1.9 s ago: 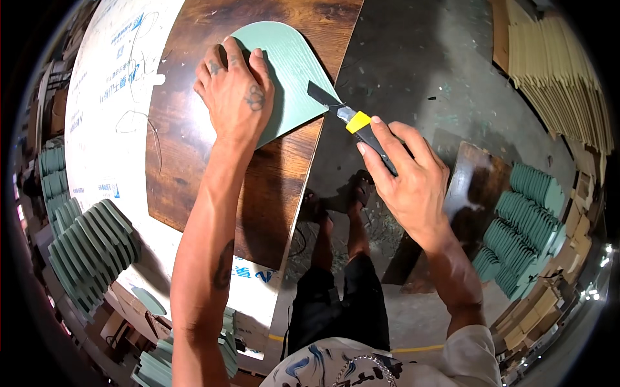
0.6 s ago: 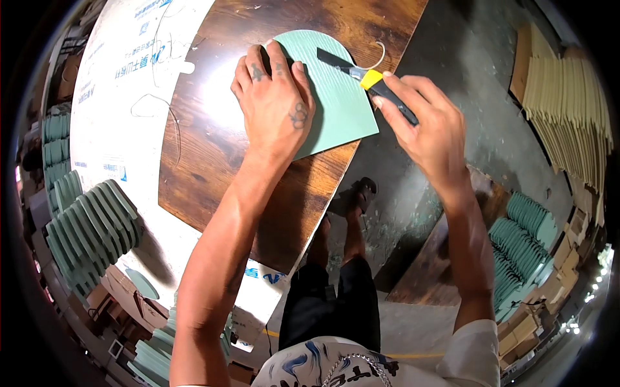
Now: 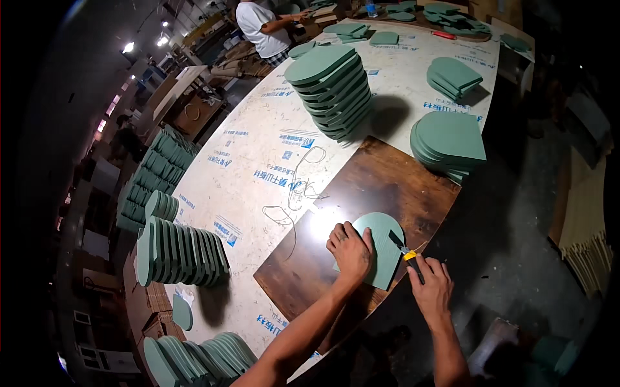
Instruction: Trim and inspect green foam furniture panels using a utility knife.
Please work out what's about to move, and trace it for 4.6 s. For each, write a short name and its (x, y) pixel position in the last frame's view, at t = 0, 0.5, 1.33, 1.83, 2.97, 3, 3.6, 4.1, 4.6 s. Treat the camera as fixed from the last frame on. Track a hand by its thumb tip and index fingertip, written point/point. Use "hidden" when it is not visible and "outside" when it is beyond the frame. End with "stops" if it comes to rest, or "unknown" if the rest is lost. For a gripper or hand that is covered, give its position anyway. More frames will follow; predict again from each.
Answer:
green arch-shaped panel: (376, 250) (372, 248) (372, 232) (374, 235) (370, 220) (370, 220) (369, 223) (367, 227) (383, 244)
yellow and black utility knife: (411, 257) (411, 243) (418, 241) (410, 217) (399, 204) (398, 205) (376, 179) (430, 223) (458, 247)
left hand: (366, 230)/(348, 223) (362, 230)/(349, 222) (365, 211)/(349, 200) (362, 216)/(350, 204) (344, 208)/(342, 185) (342, 209)/(341, 184) (356, 206)/(352, 187) (371, 211)/(374, 195) (386, 226)/(371, 200)
right hand: (411, 270)/(419, 256) (413, 255)/(420, 239) (422, 254)/(425, 235) (415, 231)/(415, 210) (407, 216)/(402, 195) (408, 217)/(402, 196) (381, 189)/(382, 176) (429, 232)/(448, 212) (452, 239)/(454, 239)

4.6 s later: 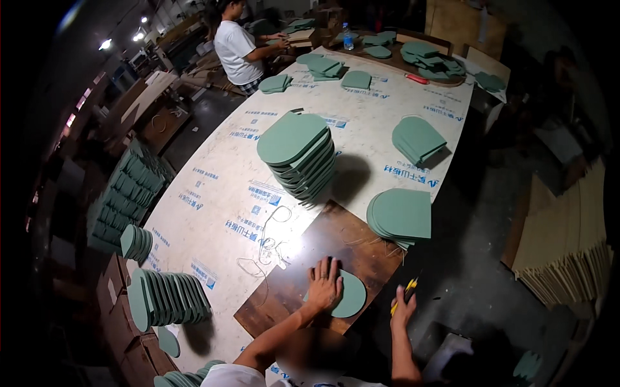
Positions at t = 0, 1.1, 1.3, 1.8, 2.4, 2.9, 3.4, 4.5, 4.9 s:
green arch-shaped panel: (341, 293) (340, 286) (340, 286) (340, 286) (337, 285) (345, 303) (349, 306) stops
yellow and black utility knife: (405, 293) hidden hidden outside outside (388, 336) (393, 297) (399, 303) (379, 340)
thin curly edge trimmings: (266, 247) (261, 232) (230, 257) hidden hidden hidden hidden hidden hidden
left hand: (343, 279)/(331, 259) (270, 242)/(266, 239) (228, 248)/(229, 243) (263, 276)/(259, 274) (348, 291)/(352, 266) (356, 289)/(345, 276) (358, 289)/(359, 275) (362, 292)/(362, 273) (359, 286)/(360, 276)
right hand: (399, 288)/(402, 286) outside outside outside outside (390, 330)/(387, 322) (383, 294)/(374, 287) (390, 303)/(379, 290) (370, 338)/(356, 332)

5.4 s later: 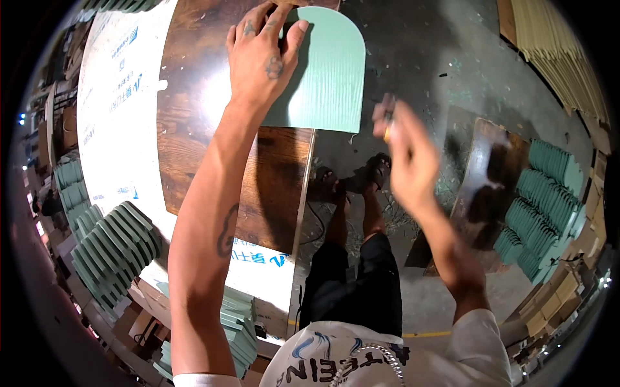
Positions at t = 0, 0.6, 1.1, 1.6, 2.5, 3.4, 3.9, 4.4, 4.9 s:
green arch-shaped panel: (314, 72) (282, 110) (292, 109) (289, 106) (291, 124) (289, 120) (279, 124) (293, 152) (296, 150)
yellow and black utility knife: (393, 126) (378, 98) (385, 126) (372, 141) (381, 127) (344, 190) (364, 167) (368, 105) (359, 109)
left hand: (301, 27)/(289, 10) (288, 68)/(287, 51) (285, 64)/(284, 52) (281, 65)/(281, 50) (282, 66)/(268, 66) (274, 65)/(260, 66) (271, 134)/(217, 128) (303, 118)/(296, 94) (300, 110)/(289, 89)
right hand: (388, 130)/(392, 99) (369, 95)/(356, 72) (371, 124)/(338, 123) (355, 138)/(331, 123) (367, 125)/(336, 116) (321, 200)/(298, 193) (348, 162)/(334, 140) (355, 104)/(343, 82) (345, 108)/(329, 89)

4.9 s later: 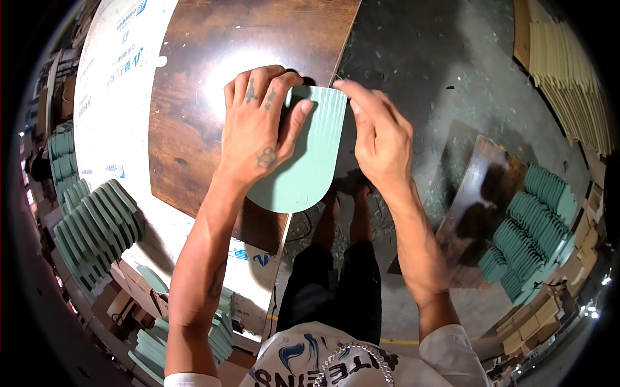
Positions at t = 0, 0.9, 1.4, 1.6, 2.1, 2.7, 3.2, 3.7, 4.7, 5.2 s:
green arch-shaped panel: (295, 145) (299, 143) (288, 141) (293, 140) (295, 140) (281, 146) (293, 146) (300, 145) (293, 135) (293, 131)
yellow and black utility knife: (370, 111) (379, 135) (358, 109) (373, 100) (360, 105) (361, 206) (389, 105) (376, 179) (353, 184) (353, 183)
left hand: (307, 103)/(298, 79) (290, 92)/(295, 74) (277, 93)/(248, 82) (274, 86)/(252, 75) (272, 86)/(251, 76) (304, 100)/(292, 76) (277, 89)/(263, 81) (278, 88)/(268, 80) (256, 83)/(248, 75) (257, 81)/(245, 74)
right hand: (355, 108)/(342, 84) (357, 136)/(336, 116) (358, 100)/(344, 72) (358, 97)/(313, 98) (352, 107)/(314, 92) (337, 214)/(310, 212) (364, 101)/(325, 79) (343, 189)/(315, 181) (341, 176)/(325, 160) (343, 186)/(331, 161)

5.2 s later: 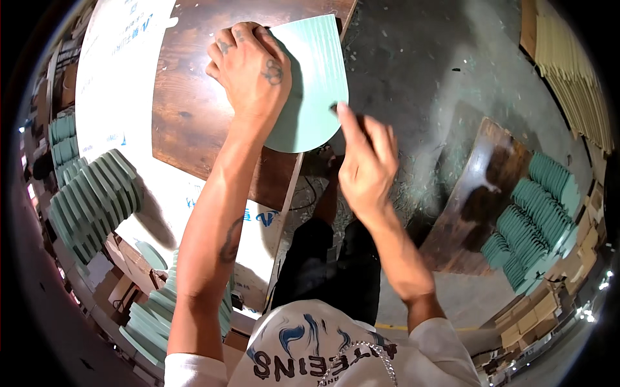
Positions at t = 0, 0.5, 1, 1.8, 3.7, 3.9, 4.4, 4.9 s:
green arch-shaped panel: (300, 84) (293, 96) (294, 103) (335, 253) hidden hidden hidden hidden
yellow and black utility knife: (362, 133) (376, 108) (367, 158) (433, 250) hidden hidden hidden hidden
left hand: (265, 35)/(254, 30) (254, 51)/(234, 57) (237, 80)/(254, 36) (351, 193)/(344, 186) unknown
right hand: (351, 138)/(340, 106) (362, 103)/(360, 72) (349, 156)/(324, 146) (398, 224)/(404, 219) unknown

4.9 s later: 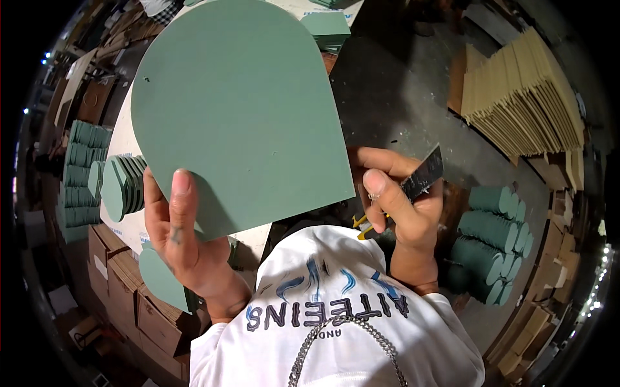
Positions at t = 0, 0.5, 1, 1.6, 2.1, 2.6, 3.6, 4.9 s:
green arch-shaped panel: (242, 121) (254, 138) (276, 126) (278, 132) stops
yellow and black utility knife: (400, 196) (401, 205) (365, 237) (322, 151) (316, 157) (319, 153) (317, 148) (315, 144)
left hand: (182, 179)/(179, 146) (180, 190)/(185, 153) (252, 136)/(252, 138) (268, 118)/(253, 111) stops
right hand: (367, 178)/(350, 158) (347, 206)/(342, 173) (355, 208)/(346, 205) (322, 160)/(327, 145) (315, 168)/(319, 150) (322, 165)/(322, 145) (323, 159)/(318, 141) (321, 151)/(315, 135)

